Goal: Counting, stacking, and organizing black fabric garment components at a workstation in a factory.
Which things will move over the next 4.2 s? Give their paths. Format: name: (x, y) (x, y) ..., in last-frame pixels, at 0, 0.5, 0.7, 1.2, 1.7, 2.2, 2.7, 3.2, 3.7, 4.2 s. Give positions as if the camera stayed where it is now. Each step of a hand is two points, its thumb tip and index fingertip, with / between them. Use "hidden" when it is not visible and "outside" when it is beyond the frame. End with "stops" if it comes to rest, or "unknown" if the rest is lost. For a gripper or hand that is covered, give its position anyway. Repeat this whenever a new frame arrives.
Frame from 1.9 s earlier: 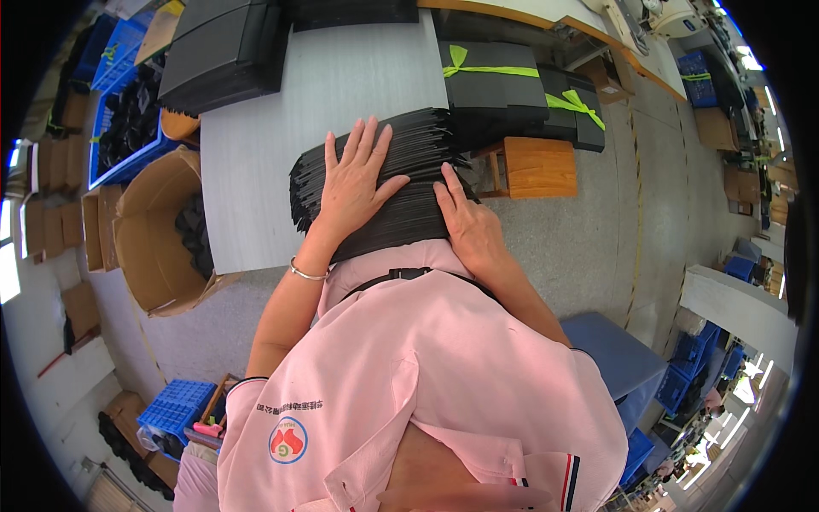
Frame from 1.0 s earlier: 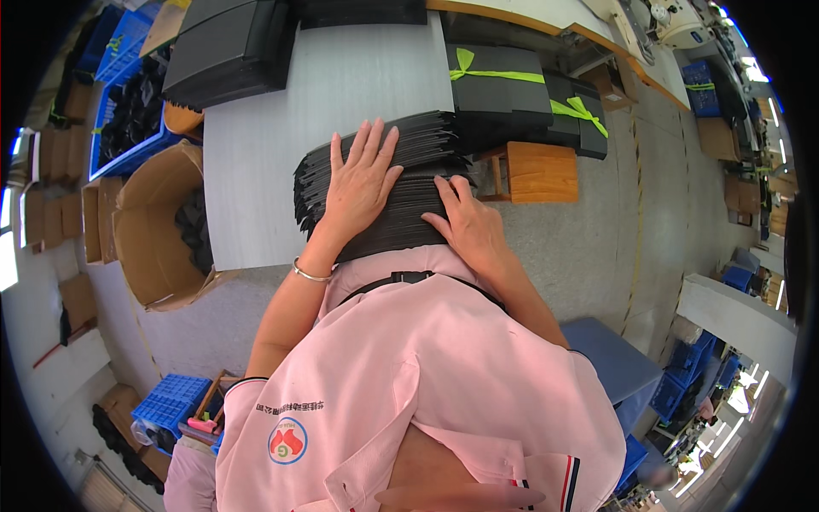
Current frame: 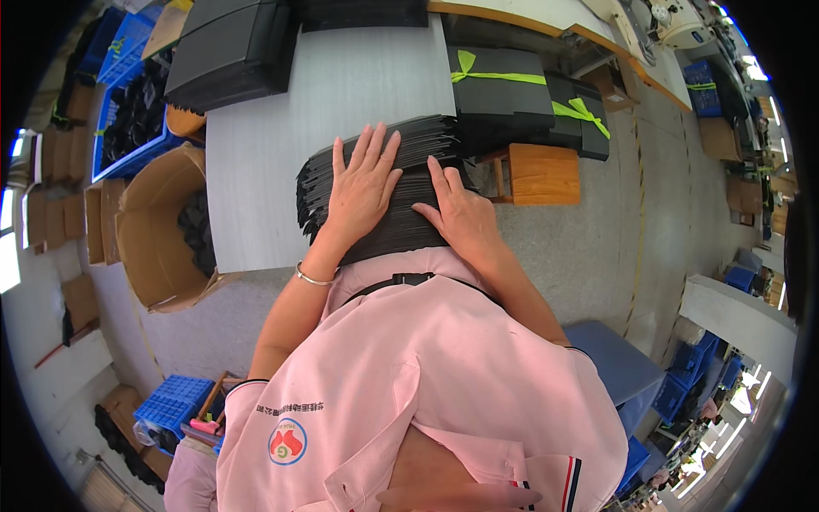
right hand: (417, 209)/(435, 158) (420, 205)/(436, 176) (422, 208)/(434, 180) (422, 207)/(431, 178) (408, 199)/(428, 156) (411, 199)/(429, 167) (412, 198)/(429, 167) (407, 189)/(429, 143) (412, 184)/(430, 157) (411, 183)/(428, 147)

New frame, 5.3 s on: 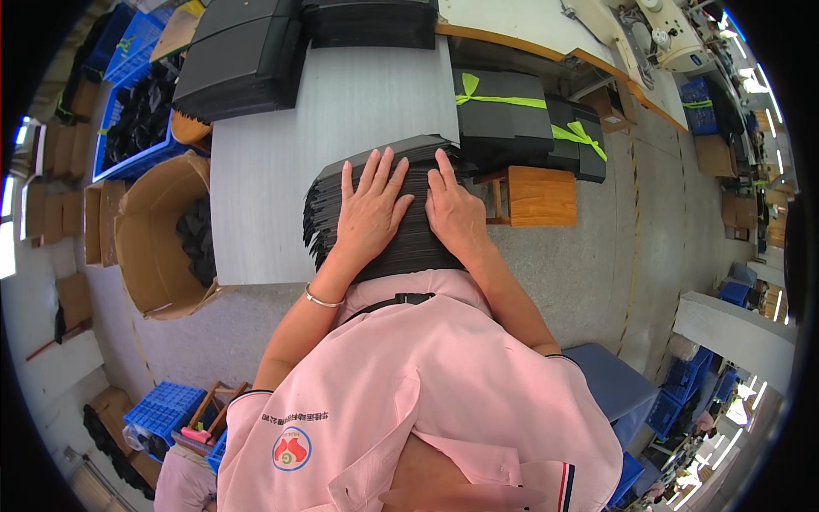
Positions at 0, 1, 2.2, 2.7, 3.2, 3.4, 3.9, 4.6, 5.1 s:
stack of black fabric panels: (393, 207) (392, 205) (393, 209) (390, 214) (364, 207) (289, 152) (266, 168) (225, 155) (220, 127)
right hand: (433, 196)/(437, 178) (420, 190)/(431, 165) (448, 253)/(449, 235) (414, 236)/(404, 257) (385, 262)/(373, 245) (323, 233)/(314, 219) (378, 184)/(372, 188) (298, 170)/(297, 165) (298, 149)/(294, 150)

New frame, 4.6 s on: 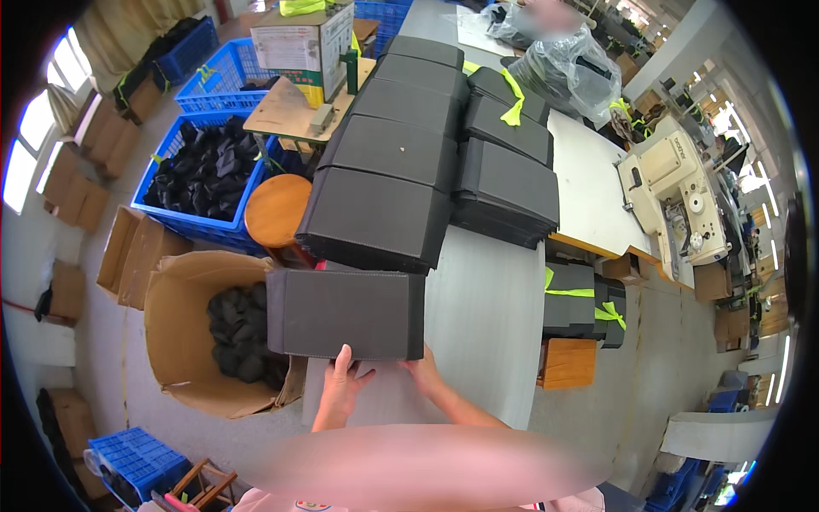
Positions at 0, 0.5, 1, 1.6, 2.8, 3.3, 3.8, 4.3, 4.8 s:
stack of black fabric panels: (347, 314) (350, 285) (365, 230) (379, 185) (385, 180) stops
left hand: (345, 347)/(345, 344) (354, 304)/(354, 298) (370, 236)/(370, 238) (383, 181)/(381, 188) (380, 360)/(362, 343) (382, 360)/(363, 343) (387, 361)/(367, 342) stops
right hand: (406, 342)/(401, 333) (406, 319)/(398, 315) (405, 267)/(409, 264) (464, 365)/(461, 360) unknown

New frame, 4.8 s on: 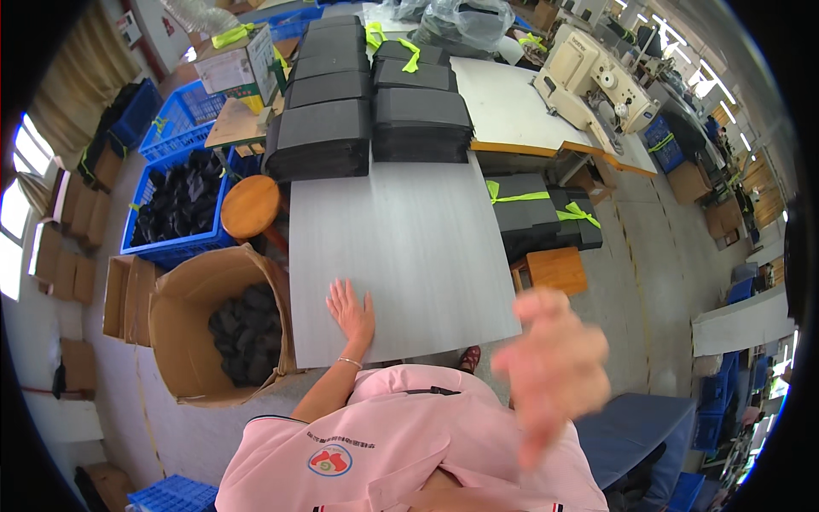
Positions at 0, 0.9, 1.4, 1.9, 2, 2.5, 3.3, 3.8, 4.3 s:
left hand: (367, 296)/(345, 281) (366, 139)/(343, 118) (342, 110)/(321, 98) (346, 108)/(326, 96) unknown
right hand: (513, 452)/(515, 410) (449, 253)/(459, 239) (451, 254)/(459, 240) stops

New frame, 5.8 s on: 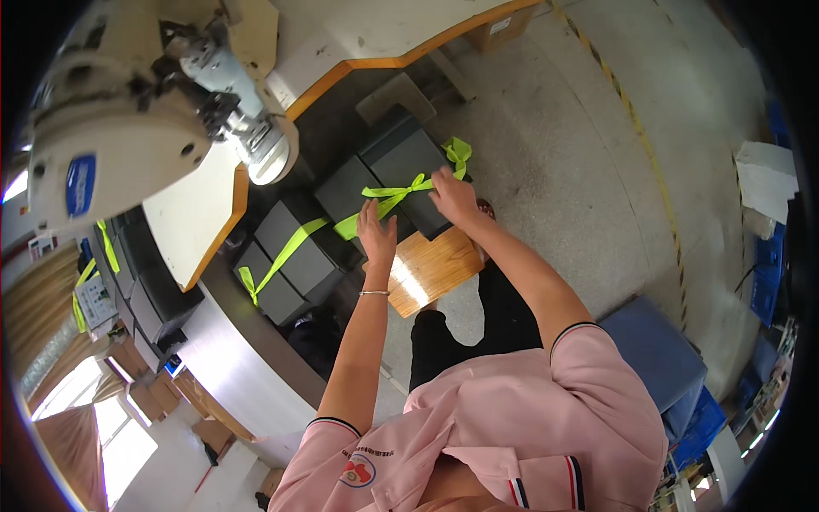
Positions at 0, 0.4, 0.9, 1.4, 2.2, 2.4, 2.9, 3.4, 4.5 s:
neon green fabric tie strip: (412, 188) (411, 183) (395, 182) (362, 175) (383, 157) (378, 163) (354, 190) (356, 189) (381, 183)
left hand: (393, 218)/(375, 200) (383, 213)/(365, 194) (370, 206)/(366, 199) (374, 200)/(352, 194) (357, 190)/(357, 186) (374, 190)/(374, 192) (370, 183)/(377, 179) (364, 195)/(357, 176) (328, 203)/(343, 201)
right hand: (430, 195)/(432, 184) (446, 235)/(449, 233) (411, 186)/(419, 188) (363, 172)/(367, 173) (340, 190)/(341, 189) (336, 191)/(335, 189) (380, 158)/(366, 147) (377, 192)/(345, 171) (418, 157)/(425, 159)

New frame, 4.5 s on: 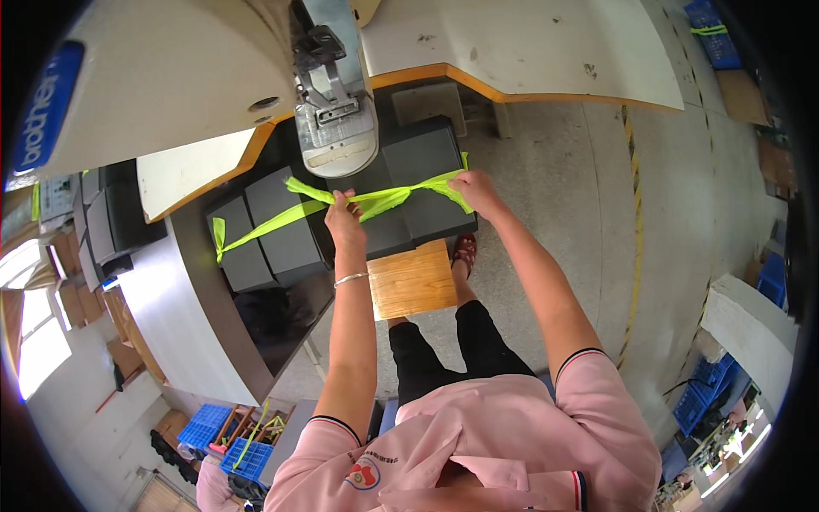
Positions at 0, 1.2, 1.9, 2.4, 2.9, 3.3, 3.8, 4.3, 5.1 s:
neon green fabric tie strip: (399, 193) (394, 202) (385, 199) (390, 197) (407, 191) (417, 184) (420, 190) (413, 193) (405, 190)
left hand: (334, 189)/(350, 192) (387, 207)/(372, 215) (370, 198)/(353, 185) (377, 187)/(371, 198) (395, 170)/(402, 180) (415, 184)/(412, 188) (417, 189)/(418, 182) (415, 193)/(416, 189) (405, 182)/(402, 177)
right hand: (444, 181)/(448, 184) (423, 195)/(434, 198) (414, 194)/(422, 197) (412, 195)/(418, 196) (420, 195)/(425, 198) (421, 188)/(429, 191) (415, 176)/(419, 175) (425, 221)/(431, 221) (417, 178)/(410, 173)

